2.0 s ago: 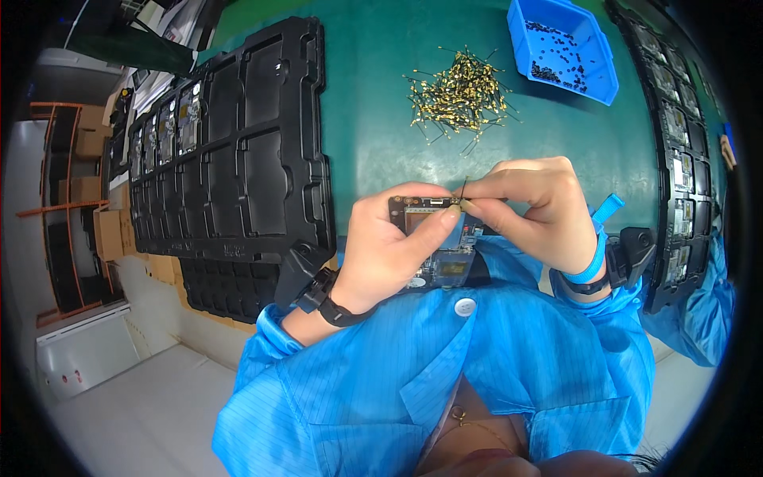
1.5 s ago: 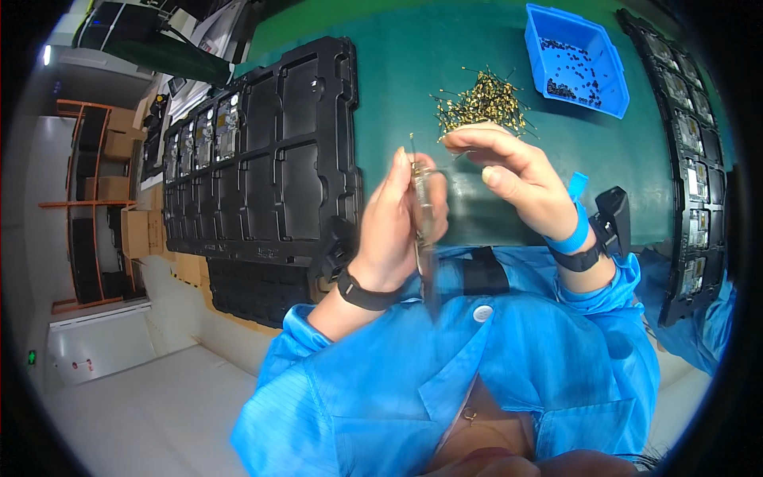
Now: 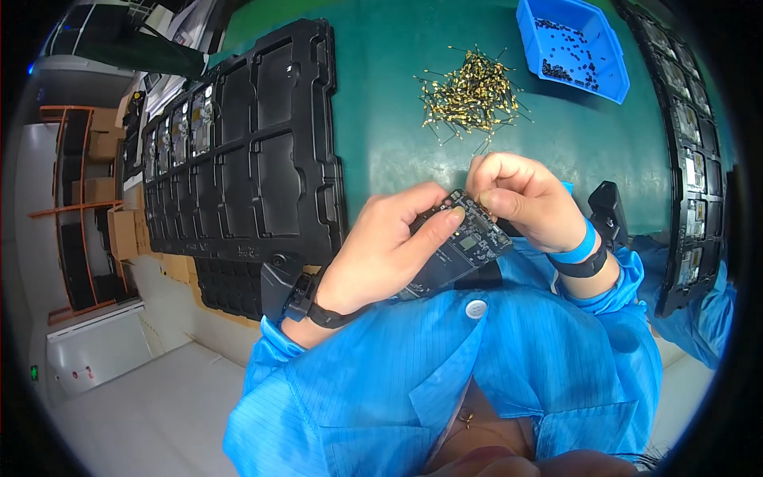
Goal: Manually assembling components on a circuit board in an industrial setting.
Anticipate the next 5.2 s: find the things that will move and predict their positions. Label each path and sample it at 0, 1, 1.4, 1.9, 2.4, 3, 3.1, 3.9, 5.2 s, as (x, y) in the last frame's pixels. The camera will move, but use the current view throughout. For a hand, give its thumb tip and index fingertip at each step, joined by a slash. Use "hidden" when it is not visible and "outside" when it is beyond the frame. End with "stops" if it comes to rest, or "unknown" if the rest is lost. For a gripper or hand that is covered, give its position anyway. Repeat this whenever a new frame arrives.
black circuit board: (446, 253) (458, 255) (460, 256) (462, 256) (477, 253) (478, 251) (478, 251) (479, 252) (486, 260)
short wire with gold connector: (479, 203) (482, 217) (482, 220) (482, 222) (486, 243) (485, 243) (485, 243) (486, 246) (492, 257)
left hand: (452, 218)/(447, 224) (463, 228)/(452, 227) (468, 229)/(452, 231) (466, 232)/(454, 228) (463, 251)/(457, 242) (468, 253)/(460, 241) (468, 253)/(460, 241) (470, 254)/(461, 243) (478, 266)/(467, 257)
right hand: (482, 200)/(474, 197) (488, 220)/(492, 209) (489, 224)/(494, 211) (487, 227)/(491, 213) (508, 259)/(497, 238) (506, 256)/(495, 234) (507, 255)/(496, 234) (507, 259)/(498, 237) (509, 268)/(506, 248)

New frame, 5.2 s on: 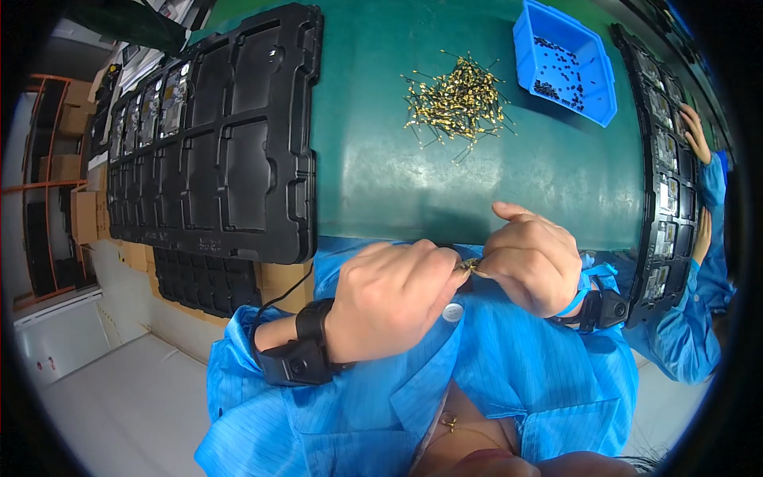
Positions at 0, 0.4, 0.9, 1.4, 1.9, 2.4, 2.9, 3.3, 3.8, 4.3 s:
short wire with gold connector: (471, 266) (473, 274) (476, 280) (474, 279) (473, 275) (478, 265) (473, 258) (469, 255) (461, 250) (459, 254)
left hand: (454, 275)/(444, 265) (455, 281)/(446, 272) (459, 291)/(450, 277) (456, 288)/(448, 278) (457, 283)/(446, 274) (456, 277)/(447, 267) (458, 268)/(446, 258) (456, 266)/(444, 257) stops
right hand: (487, 279)/(486, 258) (488, 286)/(488, 266) (488, 289)/(490, 272) (491, 289)/(489, 273) (482, 280)/(486, 269) (483, 275)/(489, 262) (478, 263)/(480, 255) (474, 257)/(478, 250) (468, 252)/(470, 243) (465, 249)/(459, 244)

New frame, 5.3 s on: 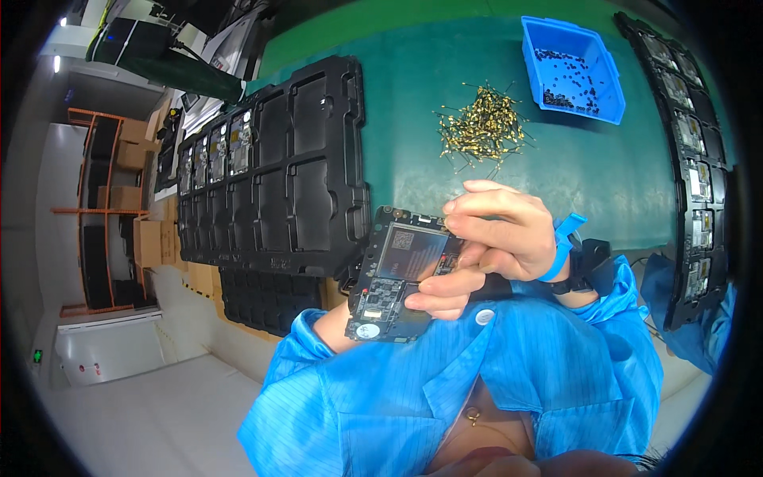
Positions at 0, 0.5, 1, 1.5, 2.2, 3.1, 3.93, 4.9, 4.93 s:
black circuit board: (401, 275) (399, 266) (399, 269) (416, 268) (470, 234) (447, 184) outside stops
short wire with gold connector: (445, 223) (445, 214) (440, 213) (461, 222) (492, 178) (467, 124) hidden hidden hidden
left hand: (438, 249)/(473, 260) (424, 241)/(446, 248) (431, 220)/(442, 250) (439, 236)/(472, 259) (419, 278)/(442, 251) (420, 204)/(431, 209) (366, 25)/(365, 22) (252, 136)/(231, 142) (250, 137)/(235, 142)
right hand: (468, 268)/(448, 225) (476, 270)/(455, 212) (472, 278)/(446, 220) (466, 235)/(454, 217) (498, 182)/(494, 175) (535, 134)/(504, 134) (493, 182)/(485, 175) (478, 180)/(484, 181) (478, 181)/(483, 181)

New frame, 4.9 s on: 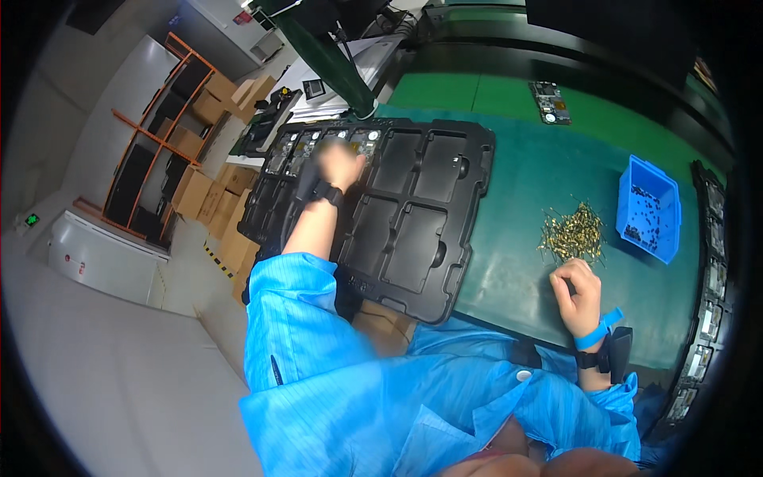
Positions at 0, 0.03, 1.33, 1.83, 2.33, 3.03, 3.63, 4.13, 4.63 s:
black circuit board: (364, 145) (364, 145) (539, 310) (540, 304) (545, 299) (531, 315) (539, 293) (519, 304) (522, 326)
left hand: (359, 155)/(335, 151) (357, 156)/(339, 153) (539, 303)/(541, 288) (540, 302)/(533, 270) (541, 325)/(545, 267) (535, 296)/(536, 274) (507, 301)/(507, 277) (498, 268)/(516, 260) (535, 304)/(535, 305)
right hand: (554, 279)/(559, 280) (554, 279)/(558, 281) (577, 275)/(556, 275) (559, 295)/(548, 287) (561, 292)/(569, 266) (549, 299)/(536, 296) (545, 323)/(538, 311) (545, 334)/(537, 313) (578, 286)/(582, 271)

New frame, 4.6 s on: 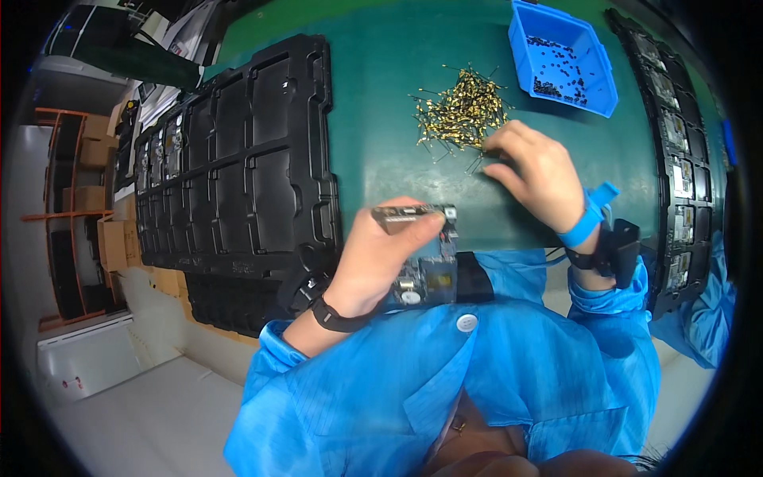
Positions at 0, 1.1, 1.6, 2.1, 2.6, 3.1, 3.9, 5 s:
black circuit board: (423, 255) (437, 254) (439, 239) (445, 258) stops
short wire with gold connector: hidden (462, 137) (469, 170) (462, 211) (458, 211) (461, 207) (462, 217) (460, 216)
left hand: (435, 219)/(437, 217) (452, 211)/(452, 209) (455, 201)/(432, 166) (459, 230)/(457, 210) (457, 231)/(459, 214) (459, 229)/(458, 214) (464, 236)/(462, 216) (461, 232)/(446, 217)
right hand: (495, 173)/(492, 154) (470, 137)/(471, 129) (472, 148)/(466, 154) (464, 195)/(463, 196) (457, 200)/(455, 198) (461, 210)/(461, 206) (466, 218)/(474, 214) (467, 214)/(473, 210)

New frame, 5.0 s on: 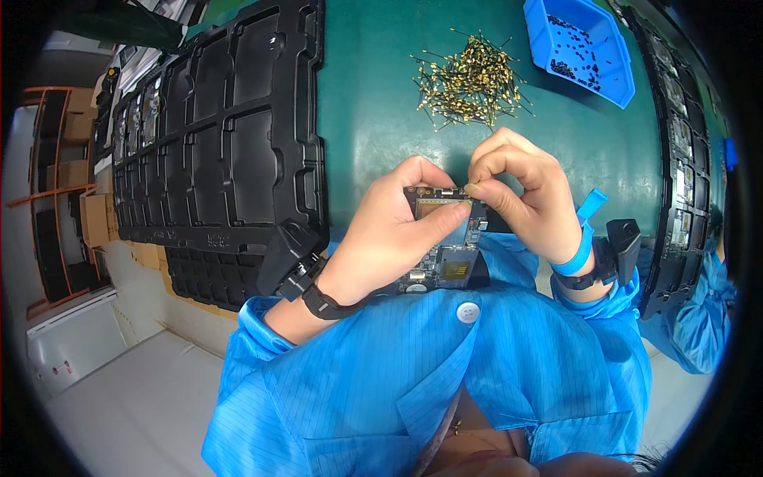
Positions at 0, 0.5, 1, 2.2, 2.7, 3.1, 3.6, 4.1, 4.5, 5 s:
short wire with gold connector: (464, 191) (462, 191) (461, 192) (483, 220) (487, 221) (486, 218) stops
left hand: (463, 209)/(447, 192) (462, 209)/(449, 189) (460, 210)/(447, 193) (461, 231)/(455, 219) (462, 233)/(457, 218) unknown

